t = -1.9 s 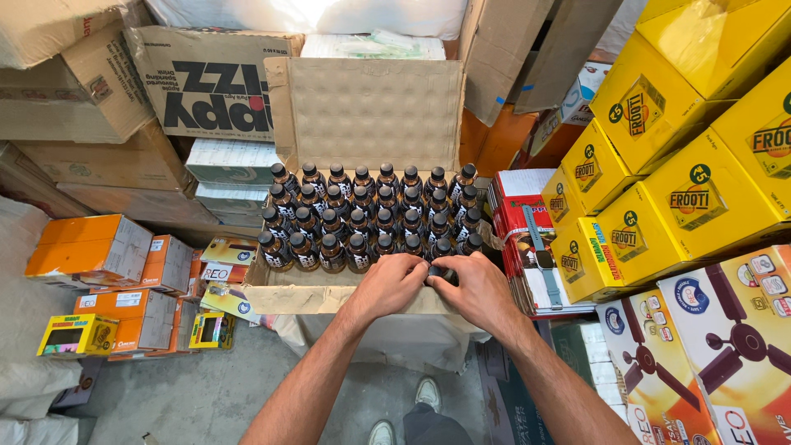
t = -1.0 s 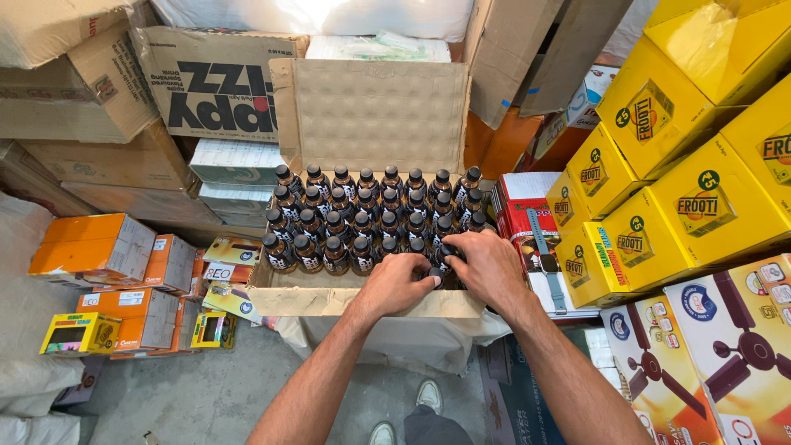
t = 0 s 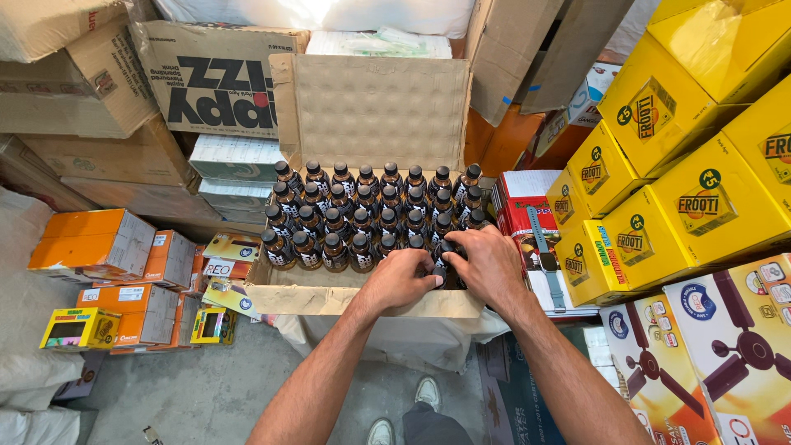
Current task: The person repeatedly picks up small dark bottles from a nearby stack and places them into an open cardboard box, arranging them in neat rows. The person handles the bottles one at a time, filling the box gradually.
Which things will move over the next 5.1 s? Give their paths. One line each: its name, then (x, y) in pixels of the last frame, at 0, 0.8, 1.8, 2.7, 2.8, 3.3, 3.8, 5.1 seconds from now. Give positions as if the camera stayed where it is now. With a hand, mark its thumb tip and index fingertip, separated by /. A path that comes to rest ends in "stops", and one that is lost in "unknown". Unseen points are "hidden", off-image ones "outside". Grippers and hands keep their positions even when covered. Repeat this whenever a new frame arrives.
left hand: (439, 281)/(435, 271) (441, 282)/(435, 274) (439, 284)/(434, 276) (444, 281)/(436, 267) (445, 281)/(436, 267) (428, 260)/(431, 251) (541, 380)/(564, 347) outside
right hand: (448, 255)/(446, 238) (445, 255)/(443, 238) (438, 176)/(435, 171) (435, 177)/(432, 169) (435, 176)/(432, 169) (451, 164)/(452, 148) (592, 389)/(592, 367) outside

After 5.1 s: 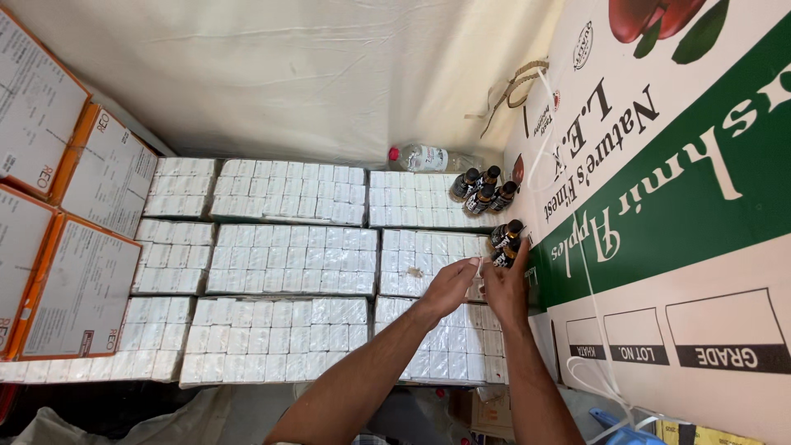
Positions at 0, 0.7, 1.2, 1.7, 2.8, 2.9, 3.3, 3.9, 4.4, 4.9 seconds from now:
small dark Appy Fizz bottle: (506, 255) (500, 272) (505, 268) (504, 283) (185, 366) (126, 410) outside outside outside outside
left hand: (479, 257)/(480, 260) (498, 280)/(498, 269) (514, 268)/(508, 258) (502, 271)/(505, 263) (173, 393)/(167, 355) outside/(101, 400) outside outside outside outside
right hand: (487, 262)/(523, 242) (487, 278)/(515, 247) (478, 297)/(496, 279) (483, 289)/(494, 271) (163, 372)/(168, 353) (96, 421)/(104, 396) outside outside outside outside

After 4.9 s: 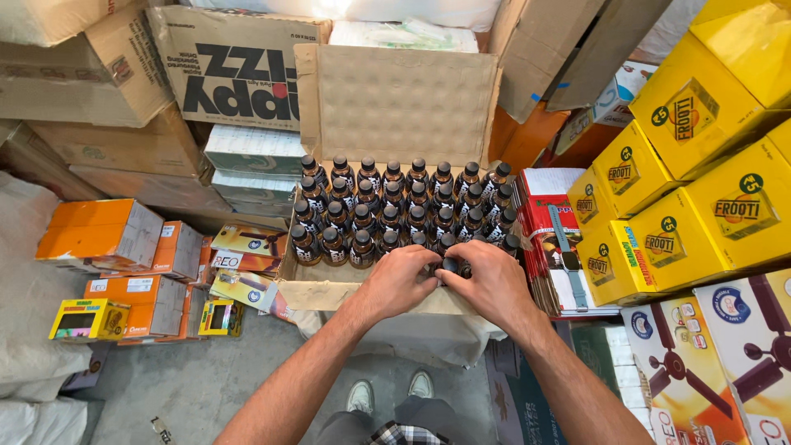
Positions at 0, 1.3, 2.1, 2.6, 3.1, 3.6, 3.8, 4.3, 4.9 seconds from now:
small dark Appy Fizz bottle: (446, 267) (443, 271) (459, 279) stops
left hand: (434, 279)/(440, 261) (433, 280)/(437, 261) (582, 433)/(587, 433) outside outside outside outside outside outside
right hand: (444, 272)/(447, 257) (450, 265)/(453, 257) outside outside outside outside outside outside outside

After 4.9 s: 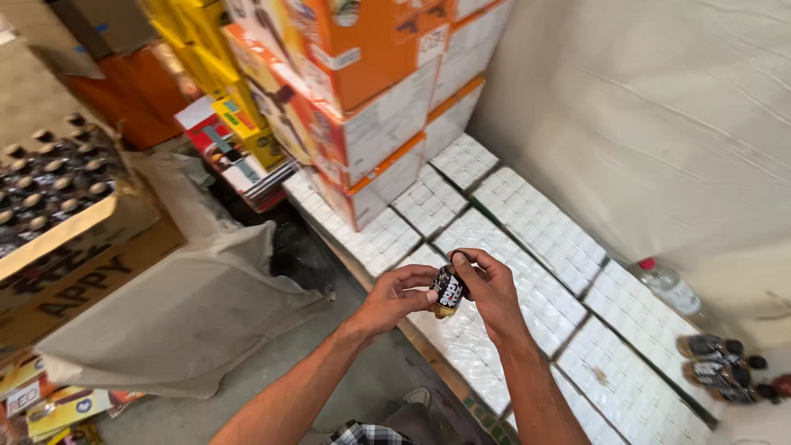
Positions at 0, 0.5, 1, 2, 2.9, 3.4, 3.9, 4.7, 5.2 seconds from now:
small dark Appy Fizz bottle: (449, 290) (194, 324) outside outside outside outside hidden hidden hidden
left hand: (437, 293)/(438, 269) (168, 333)/(191, 305) outside outside outside outside (183, 288)/(198, 272) (562, 347)/(573, 329) (704, 352)/(704, 362)
right hand: (456, 256)/(447, 257) (178, 293)/(182, 288) outside outside outside (14, 243)/(3, 229) (254, 304)/(265, 281) (625, 377)/(642, 366) (744, 379)/(773, 375)

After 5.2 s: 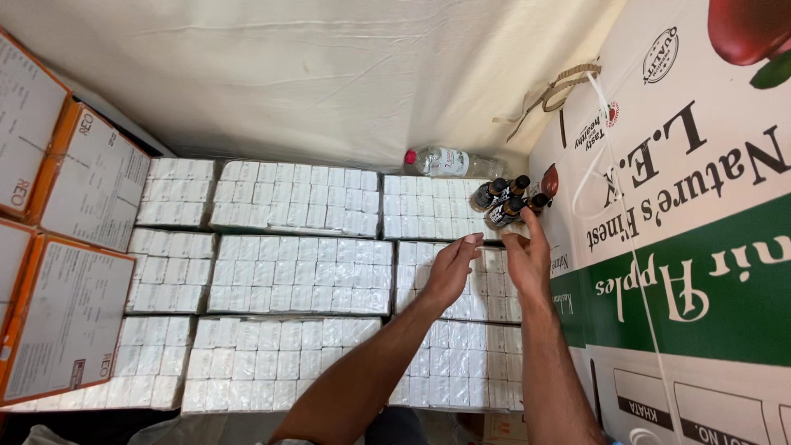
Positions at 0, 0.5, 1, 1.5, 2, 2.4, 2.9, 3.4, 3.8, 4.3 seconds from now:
small dark Appy Fizz bottle: (503, 213) (500, 221) (442, 283) (260, 345) outside outside outside outside outside outside
left hand: (470, 236)/(482, 235) (480, 217)/(490, 225) (421, 267)/(453, 278) (241, 374)/(260, 326) outside outside unknown
right hand: (510, 228)/(526, 204) (500, 223)/(508, 204) (442, 262)/(446, 252) (246, 313)/(235, 298) outside outside outside outside outside outside

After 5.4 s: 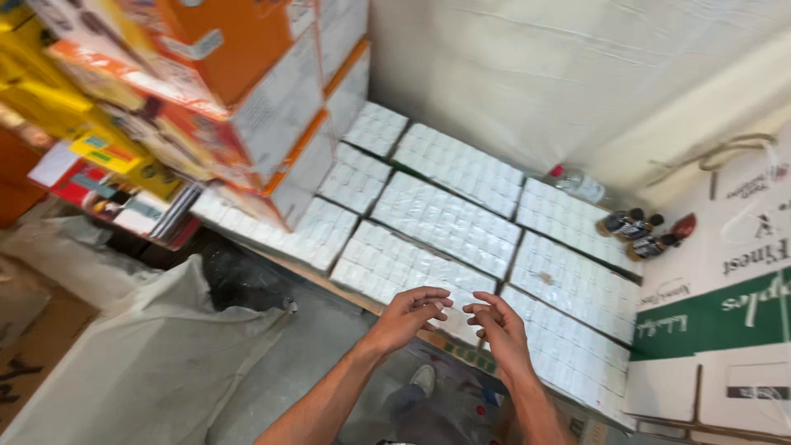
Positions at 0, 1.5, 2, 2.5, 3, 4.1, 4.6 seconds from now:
small dark Appy Fizz bottle: (617, 222) (624, 212) (602, 210) (559, 221) (367, 305) outside outside
left hand: (441, 303)/(451, 293) (598, 195)/(592, 209) (573, 198)/(560, 207) (538, 215)/(541, 208) (385, 308)/(356, 289) outside outside
right hand: (478, 306)/(471, 296) (601, 214)/(613, 205) (593, 219)/(599, 209) (562, 196)/(551, 190) (377, 281)/(365, 264) outside outside

